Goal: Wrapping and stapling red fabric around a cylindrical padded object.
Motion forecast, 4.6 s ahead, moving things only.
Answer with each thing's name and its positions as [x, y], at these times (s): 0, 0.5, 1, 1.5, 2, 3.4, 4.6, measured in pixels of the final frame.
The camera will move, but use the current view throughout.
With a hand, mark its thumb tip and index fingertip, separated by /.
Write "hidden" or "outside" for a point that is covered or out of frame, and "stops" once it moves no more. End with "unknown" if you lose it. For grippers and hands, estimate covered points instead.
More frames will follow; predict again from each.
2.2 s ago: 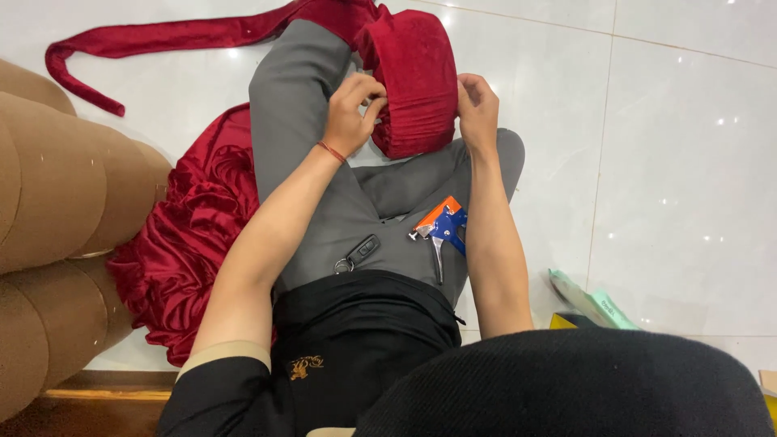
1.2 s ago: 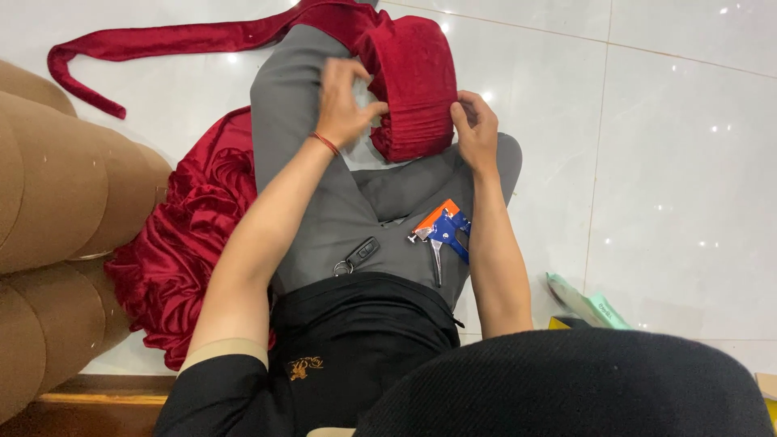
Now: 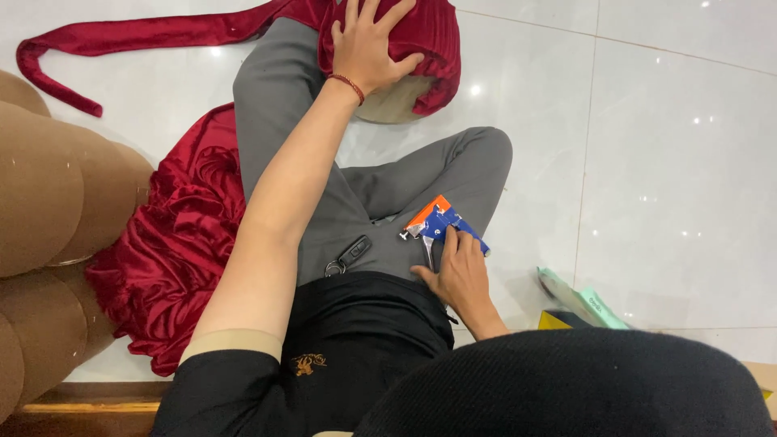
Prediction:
padded cylinder wrapped in red velvet: [395, 55] [397, 51] [400, 50] [399, 50] [402, 53] [397, 74] [397, 78]
orange and blue staple gun: [439, 226] [473, 137] [432, 92] [430, 93] [437, 89] [451, 205] [451, 205]
left hand: [416, 58]/outside [418, 63]/[415, 3] [414, 72]/[415, 10] [409, 77]/[416, 13] [395, 81]/[412, 17] [367, 83]/[397, 12] [398, 133]/[374, 59]
right hand: [411, 267]/[452, 227] [460, 168]/[460, 155] [414, 116]/[413, 109] [414, 110]/[418, 103] [420, 102]/[422, 103] [434, 85]/[430, 90] [414, 113]/[414, 111]

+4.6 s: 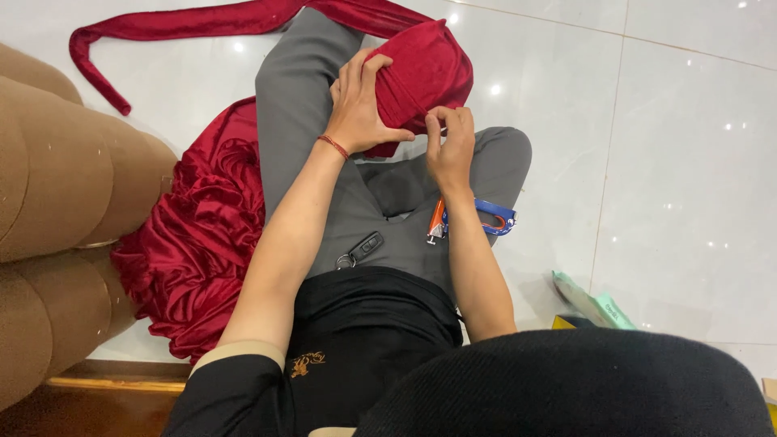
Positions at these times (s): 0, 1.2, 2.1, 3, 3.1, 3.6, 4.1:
orange and blue staple gun: [469, 218] [469, 218] [464, 230] [418, 126] [418, 127] [419, 121] [460, 232]
left hand: [411, 137]/[390, 62] [431, 112]/[364, 59] [410, 96]/[373, 32] [406, 99]/[369, 31] [404, 99]/[371, 32] [401, 97]/[366, 35] [402, 113]/[394, 47]
right hand: [429, 118]/[429, 117] [419, 120]/[413, 117] [470, 261]/[479, 210] [416, 146]/[413, 131] [416, 143]/[416, 134] [410, 135]/[415, 134] [440, 242]/[461, 217]

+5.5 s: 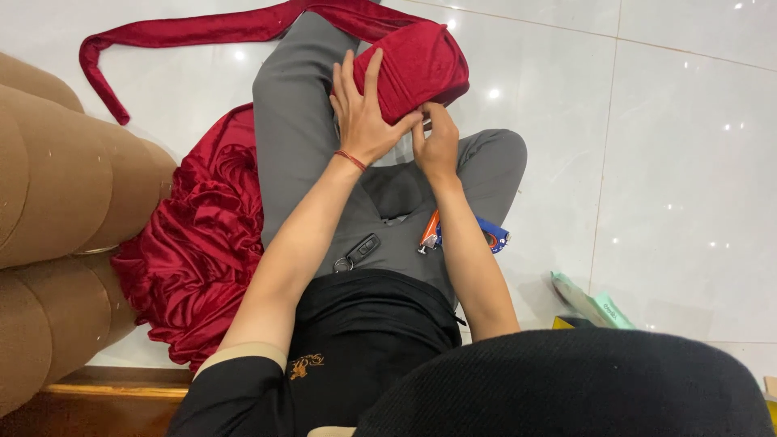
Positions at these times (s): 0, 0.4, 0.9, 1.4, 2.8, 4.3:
padded cylinder wrapped in red velvet: [407, 75] [399, 68] [394, 60] [395, 64] [401, 68] [401, 84]
orange and blue staple gun: [459, 234] [459, 234] [454, 231] [442, 121] [408, 119] [442, 238]
left hand: [421, 114]/[379, 54] [400, 87]/[365, 33] [384, 55]/[354, 7] [390, 81]/[372, 22] [392, 102]/[381, 40] [397, 128]/[369, 77]
right hand: [415, 117]/[418, 109] [441, 189]/[443, 180] [444, 271]/[460, 220] [433, 146]/[435, 113] [403, 136]/[409, 129] [407, 118]/[429, 76]

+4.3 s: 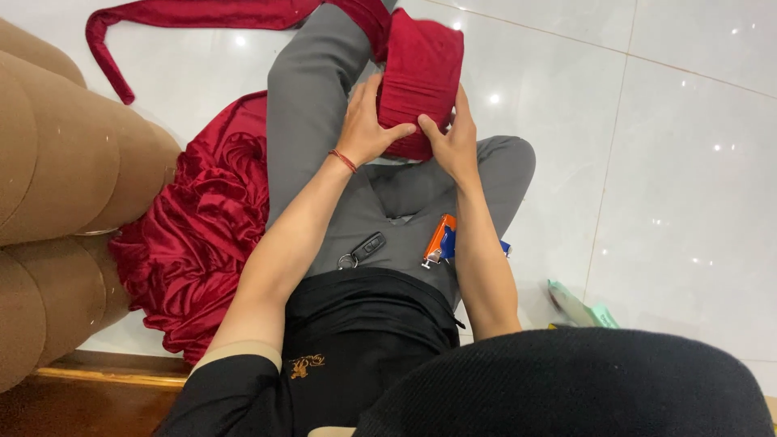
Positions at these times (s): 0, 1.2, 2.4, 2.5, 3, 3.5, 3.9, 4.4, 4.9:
left hand: [412, 128]/[387, 75] [387, 87]/[392, 72] [392, 105]/[385, 71] [393, 107]/[373, 62] [396, 113]/[395, 95] [395, 105]/[392, 101] [394, 114]/[392, 106] [394, 103]/[394, 104] [394, 102]/[396, 106]
right hand: [423, 119]/[448, 78] [473, 95]/[461, 103] [468, 107]/[482, 76] [466, 107]/[497, 72] [456, 116]/[466, 104] [462, 109]/[466, 108] [461, 110]/[464, 113] [467, 104]/[462, 117] [475, 96]/[459, 110]

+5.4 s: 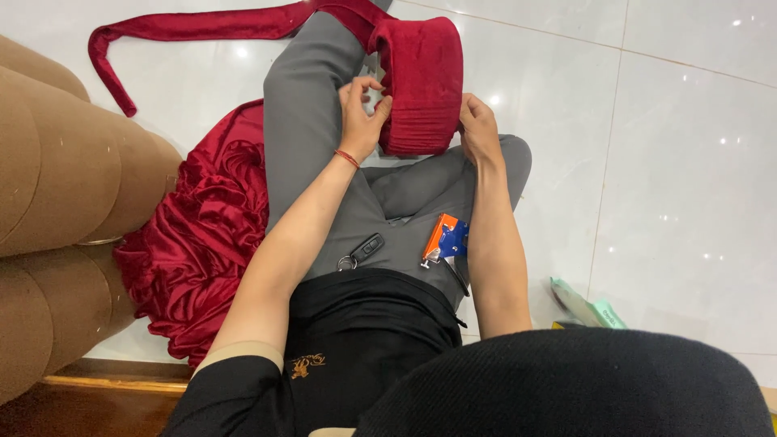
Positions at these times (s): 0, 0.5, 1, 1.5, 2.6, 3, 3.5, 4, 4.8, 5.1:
padded cylinder wrapped in red velvet: [421, 85] [417, 82] [415, 72] [412, 73] [415, 78] [415, 79] [415, 80] [410, 68] [427, 65] [432, 63]
orange and blue staple gun: [447, 240] [447, 240] [447, 240] [463, 248] [427, 130] [425, 132] [422, 133] [453, 139] [485, 80] [522, 102]
left hand: [391, 99]/[381, 88] [393, 87]/[381, 62] [437, 100]/[382, 40] [408, 92]/[371, 31] [409, 105]/[371, 32] [403, 109]/[373, 32] [410, 108]/[372, 33] [430, 74]/[386, 28] [413, 74]/[414, 21] [431, 88]/[410, 49]
right hand: [455, 97]/[446, 104] [443, 95]/[430, 105] [427, 110]/[425, 105] [441, 278]/[454, 234] [415, 144]/[424, 117] [412, 139]/[418, 125] [411, 144]/[422, 133] [426, 142]/[454, 134] [451, 86]/[486, 76] [500, 89]/[519, 75]

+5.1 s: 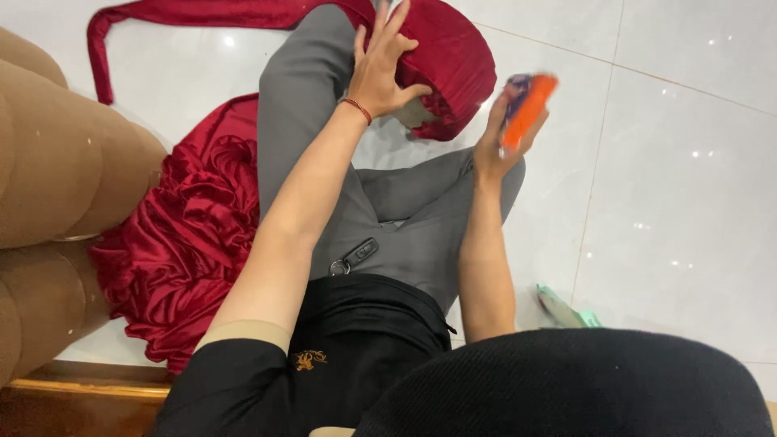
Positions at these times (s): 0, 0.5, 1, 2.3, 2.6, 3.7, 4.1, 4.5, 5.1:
padded cylinder wrapped in red velvet: [435, 68] [434, 59] [436, 57] [433, 71] [414, 85] [445, 71] [441, 75] [435, 81] [434, 80]
orange and blue staple gun: [524, 110] [443, 112] [446, 107] [433, 242] stops
left hand: [431, 92]/[413, 53] [431, 88]/[424, 34] [421, 88]/[426, 36] [399, 61]/[397, 29] [382, 112]/[369, 86] [323, 94]/[323, 61] [421, 90]/[408, 52] [411, 97]/[396, 39] [406, 68]/[407, 53]
right hand: [502, 97]/[521, 84] [422, 117]/[430, 117] [428, 114]/[438, 111] [445, 236]/[456, 228] [448, 114]/[453, 105] [453, 83]/[465, 75] [461, 98]/[458, 87] [466, 112]/[491, 94] [472, 97]/[469, 100]

